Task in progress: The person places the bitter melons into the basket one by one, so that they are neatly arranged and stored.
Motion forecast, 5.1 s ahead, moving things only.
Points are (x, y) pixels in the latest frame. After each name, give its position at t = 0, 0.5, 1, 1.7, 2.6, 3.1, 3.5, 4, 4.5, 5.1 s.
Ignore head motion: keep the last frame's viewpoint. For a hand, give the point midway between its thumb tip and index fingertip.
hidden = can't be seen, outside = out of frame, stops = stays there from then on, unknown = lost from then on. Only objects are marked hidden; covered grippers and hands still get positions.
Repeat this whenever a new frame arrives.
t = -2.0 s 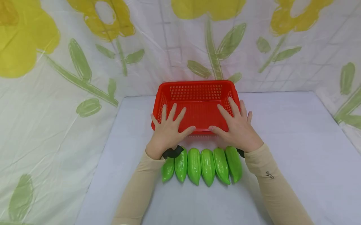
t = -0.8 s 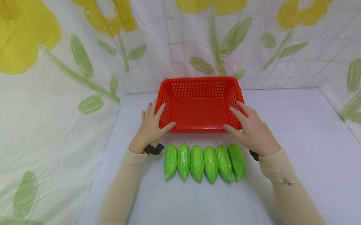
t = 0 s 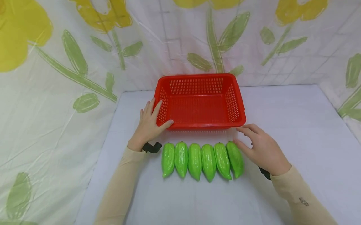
green bitter melon: (235, 159) (235, 159) (235, 159) (235, 158) (238, 157) (240, 153) (242, 145) (238, 129) (236, 115) (232, 103)
right hand: (233, 135) (229, 144) (228, 149) (228, 149) (231, 147) (233, 144) (235, 135) (231, 120) (230, 106) (227, 92)

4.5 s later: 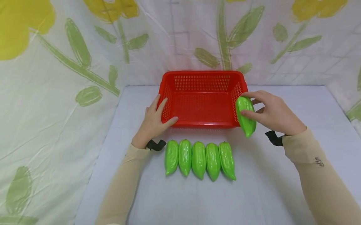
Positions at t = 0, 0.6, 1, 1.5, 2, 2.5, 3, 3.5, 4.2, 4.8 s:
green bitter melon: (246, 116) (242, 103) (238, 96) (227, 95) (212, 94) (198, 95) (189, 96) (183, 101) (176, 103) (174, 105)
right hand: (239, 105) (236, 91) (231, 86) (219, 85) (205, 85) (192, 86) (183, 88) (176, 93) (171, 97) (169, 98)

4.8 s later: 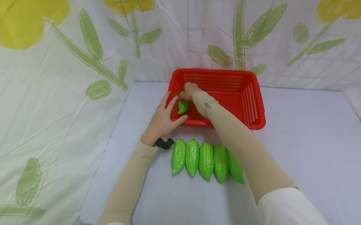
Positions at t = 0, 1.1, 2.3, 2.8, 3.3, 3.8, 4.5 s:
right hand: (179, 96) (182, 88) (186, 80) (194, 79) (203, 79) (207, 83) (208, 96)

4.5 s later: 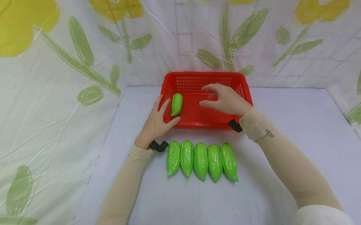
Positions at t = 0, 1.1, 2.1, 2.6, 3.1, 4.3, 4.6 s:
right hand: (199, 97) (203, 114) (203, 129) (208, 136) (216, 146) (222, 159) (222, 158)

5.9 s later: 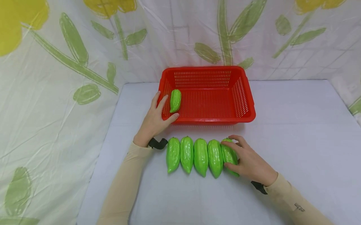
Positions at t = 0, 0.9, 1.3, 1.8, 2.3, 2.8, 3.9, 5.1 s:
green bitter melon: (230, 157) (233, 153) (235, 146) (235, 141) (237, 134) (237, 131) (235, 121) (230, 110)
right hand: (222, 155) (224, 150) (226, 144) (228, 139) (231, 132) (230, 129) (228, 118) (223, 104)

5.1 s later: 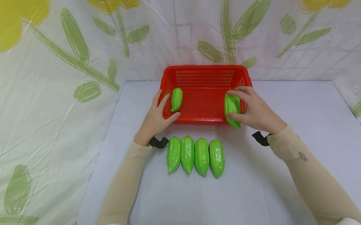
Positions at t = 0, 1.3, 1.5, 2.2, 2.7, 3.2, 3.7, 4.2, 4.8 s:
green bitter melon: (233, 110) (221, 89) (218, 87) (203, 93) (194, 96) (189, 100) stops
right hand: (226, 104) (213, 83) (210, 81) (195, 89) (187, 93) (181, 97) (180, 97) (180, 93) (180, 93)

